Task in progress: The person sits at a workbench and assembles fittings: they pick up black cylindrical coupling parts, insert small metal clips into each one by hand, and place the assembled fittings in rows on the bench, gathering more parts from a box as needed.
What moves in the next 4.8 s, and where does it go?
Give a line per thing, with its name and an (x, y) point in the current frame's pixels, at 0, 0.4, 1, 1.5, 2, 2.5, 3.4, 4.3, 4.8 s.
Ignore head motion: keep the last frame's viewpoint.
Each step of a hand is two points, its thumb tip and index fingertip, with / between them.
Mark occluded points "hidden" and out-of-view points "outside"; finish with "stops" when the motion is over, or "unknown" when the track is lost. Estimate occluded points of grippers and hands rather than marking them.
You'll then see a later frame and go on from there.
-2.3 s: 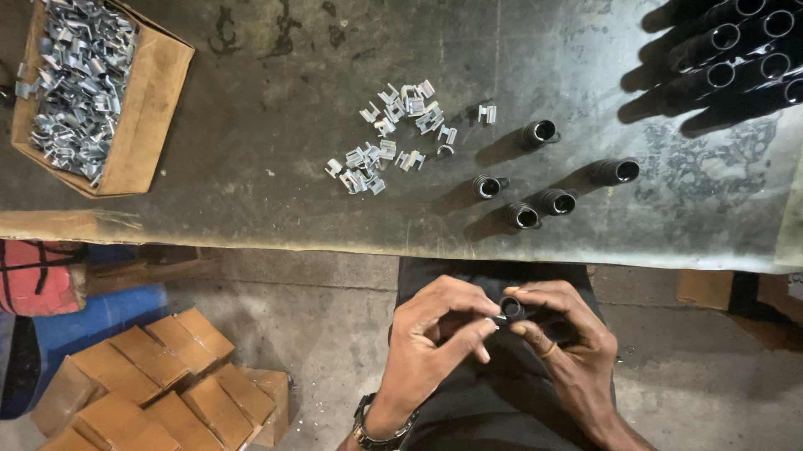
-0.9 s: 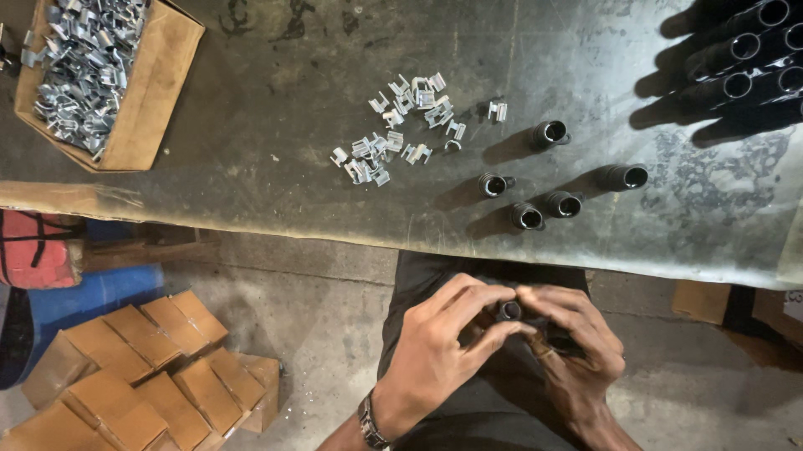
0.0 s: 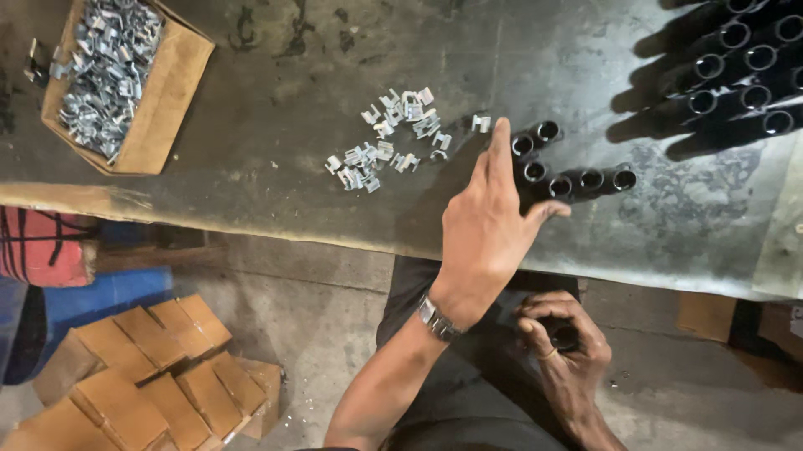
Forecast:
black cylindrical coupling: (521, 147) (575, 112) (657, 162) (700, 159) (711, 155) (729, 143) (729, 143) (715, 148) (712, 145)
black cylindrical coupling: (543, 132) (593, 94) (672, 138) (702, 130) (711, 124) (732, 133) (732, 133) (764, 138) (801, 143)
black cylindrical coupling: (532, 173) (563, 142) (631, 182) (669, 177) (692, 176) (697, 172) (697, 172) (739, 168) (771, 175)
black cylindrical coupling: (556, 188) (586, 164) (653, 203) (719, 173) (732, 175) (734, 180) (734, 180) (771, 188) (800, 193)
black cylindrical coupling: (586, 182) (617, 157) (675, 161) (716, 142) (728, 140) (758, 142) (758, 142) outside outside
black cylindrical coupling: (616, 180) (645, 175) (697, 198) (763, 167) (781, 162) (795, 170) (795, 170) outside outside
black cylindrical coupling: (561, 335) (564, 331) (727, 267) (783, 200) outside outside outside outside outside
left hand: (567, 209)/(496, 117) (581, 195)/(558, 64) (621, 214)/(631, 122) (675, 199)/(645, 129) (698, 196)/(659, 154) (657, 197)/(628, 153) (638, 203)/(597, 75) (726, 197)/(676, 32) (659, 218)/(617, 51)
right hand: (523, 318)/(529, 313) (526, 319)/(532, 313) (670, 247)/(708, 240) (708, 198)/(774, 193) (747, 191)/outside (754, 200)/outside (741, 195)/outside (725, 192)/outside outside

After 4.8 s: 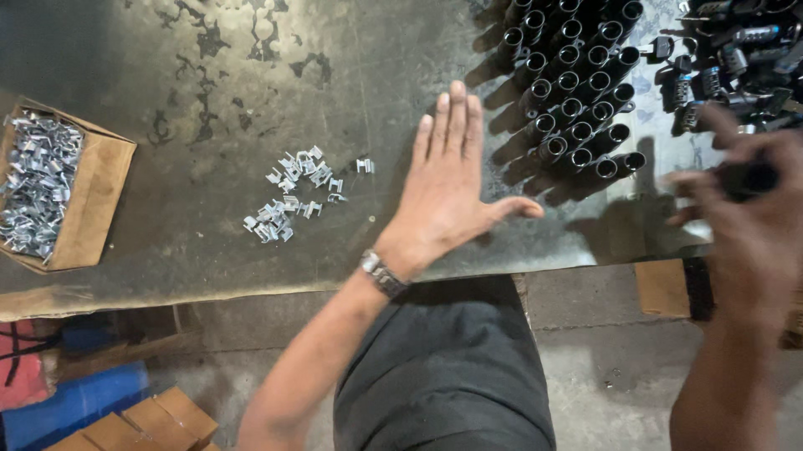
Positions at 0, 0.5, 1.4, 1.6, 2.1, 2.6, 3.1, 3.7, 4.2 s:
black cylindrical coupling: (745, 179) (738, 7) (528, 242) (484, 293) (473, 268) (474, 280) (416, 275) (414, 280) (403, 269)
small metal clip: (365, 165) (365, 165) (365, 165) (365, 165) (365, 264) (385, 287) (377, 281) (395, 285) (398, 264)
left hand: (537, 214)/(462, 92) (563, 131)/(485, 23) (355, 180)/(345, 141) (367, 172)/(352, 144) (388, 267)/(371, 259) (394, 298)/(384, 282) (387, 289)/(371, 273) (407, 291)/(392, 276) (409, 283)/(392, 257)
right hand: (689, 173)/(719, 158) (679, 35)/outside (646, 225)/(688, 158) (470, 314)/(489, 264) (453, 274)/(475, 245) (462, 292)/(455, 277) (419, 290)/(409, 255) (420, 290)/(411, 258) (417, 284)/(407, 242)

